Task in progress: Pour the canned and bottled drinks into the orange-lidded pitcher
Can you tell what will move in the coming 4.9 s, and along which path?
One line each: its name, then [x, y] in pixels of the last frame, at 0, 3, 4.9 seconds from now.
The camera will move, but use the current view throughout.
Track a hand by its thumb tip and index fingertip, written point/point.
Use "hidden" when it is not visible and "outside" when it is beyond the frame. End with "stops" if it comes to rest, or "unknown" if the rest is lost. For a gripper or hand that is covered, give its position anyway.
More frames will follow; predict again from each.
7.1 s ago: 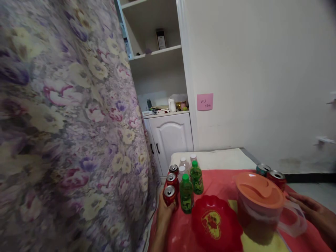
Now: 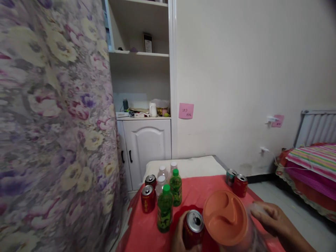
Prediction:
orange-lidded clear pitcher: [230, 230] hidden [234, 223]

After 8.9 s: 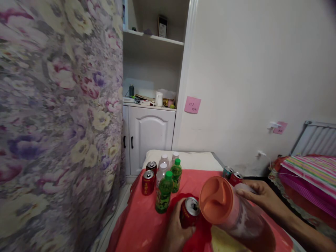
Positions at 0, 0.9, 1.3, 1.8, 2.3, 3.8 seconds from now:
right hand: [235, 189]/[251, 199] [235, 191]/[249, 200] [234, 191]/[249, 201] [236, 194]/[249, 204] [240, 194]/[251, 209] unknown

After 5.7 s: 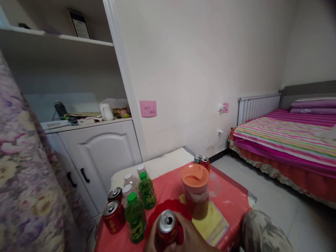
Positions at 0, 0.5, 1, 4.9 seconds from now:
red drink can: [167, 230] [176, 235] [204, 227] [214, 173]
right hand: outside/[163, 221] outside/[173, 219] [204, 246]/[200, 212] [226, 180]/[225, 176]

